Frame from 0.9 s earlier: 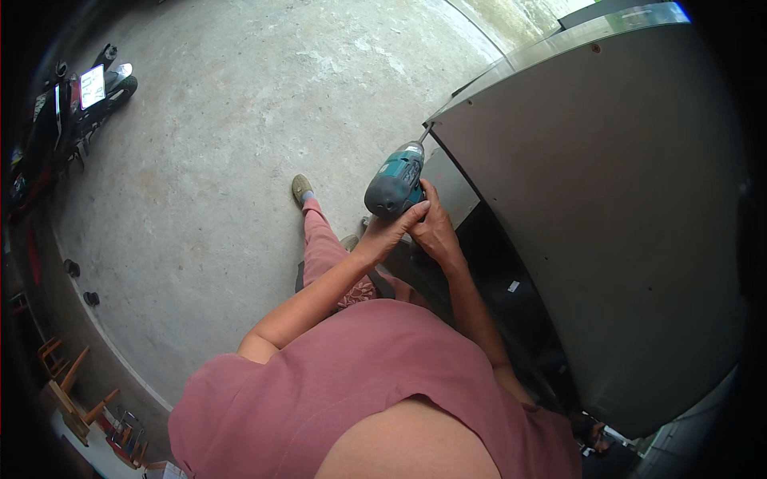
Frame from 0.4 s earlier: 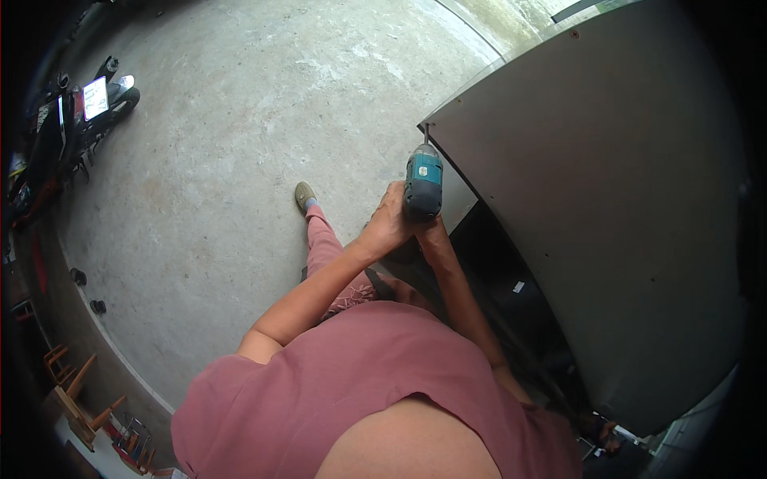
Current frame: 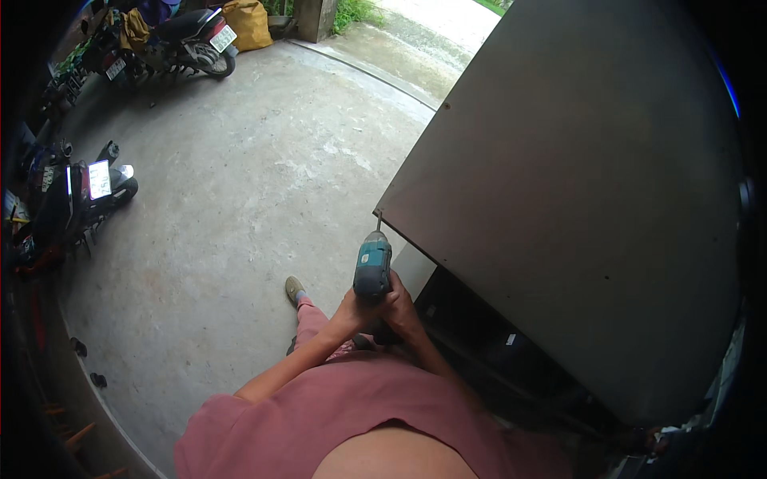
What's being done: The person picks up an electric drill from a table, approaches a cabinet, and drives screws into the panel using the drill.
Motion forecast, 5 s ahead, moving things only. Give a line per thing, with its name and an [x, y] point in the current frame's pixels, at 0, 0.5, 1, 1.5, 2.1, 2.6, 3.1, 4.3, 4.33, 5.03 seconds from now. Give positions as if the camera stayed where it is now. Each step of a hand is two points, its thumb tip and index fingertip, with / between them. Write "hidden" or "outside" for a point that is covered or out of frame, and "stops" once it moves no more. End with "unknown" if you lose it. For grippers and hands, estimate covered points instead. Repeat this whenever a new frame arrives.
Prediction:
teal and black Makita cordless drill: [373, 266] [400, 273] [389, 241] [384, 235] [385, 238] [388, 239] [381, 242] [471, 53] stops
left hand: [397, 298]/[383, 284] [413, 328]/[421, 272] [385, 291]/[400, 262] [378, 283]/[395, 250] [381, 284]/[400, 238] [379, 284]/[402, 228] [368, 280]/[396, 216] unknown
right hand: [367, 296]/[380, 266] [381, 287]/[430, 225] [359, 272]/[415, 212] [352, 267]/[411, 209] [354, 263]/[406, 211] [355, 257]/[401, 212] [351, 248]/[366, 225] [375, 88]/[482, 37] [373, 87]/[482, 37] [371, 81]/[470, 43]

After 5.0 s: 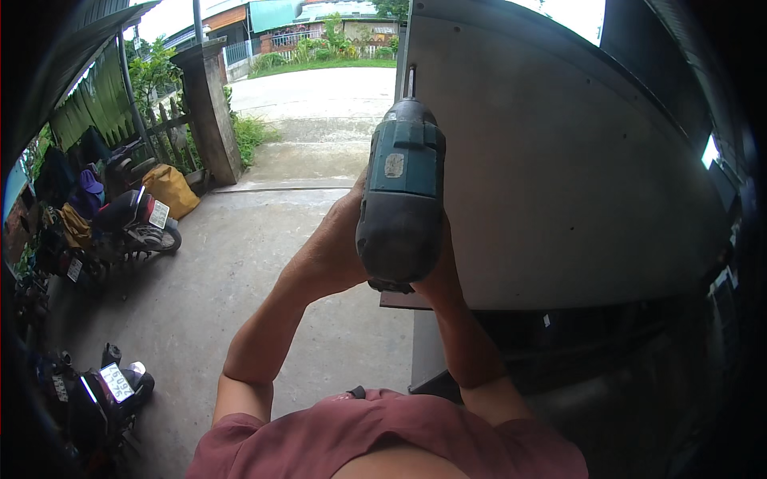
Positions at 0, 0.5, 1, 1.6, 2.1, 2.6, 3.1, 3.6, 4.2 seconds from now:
teal and black Makita cordless drill: [401, 192] [438, 181] [460, 181] [530, 149] [515, 159] [543, 136] [532, 135] [506, 141] [525, 141]
left hand: [418, 263]/[401, 174] [452, 262]/[417, 150] [436, 269]/[405, 137] [421, 271]/[411, 196] [448, 279]/[433, 204] [468, 291]/[454, 195] [456, 288]/[443, 195] [394, 288]/[391, 234] [431, 292]/[417, 234]
right hand: [358, 238]/[397, 181] [366, 237]/[405, 179] [410, 211]/[403, 169] [545, 150]/[474, 130] [499, 189]/[461, 141] [543, 148]/[500, 108] [519, 151]/[487, 109] [484, 159]/[459, 114] [524, 158]/[485, 114]

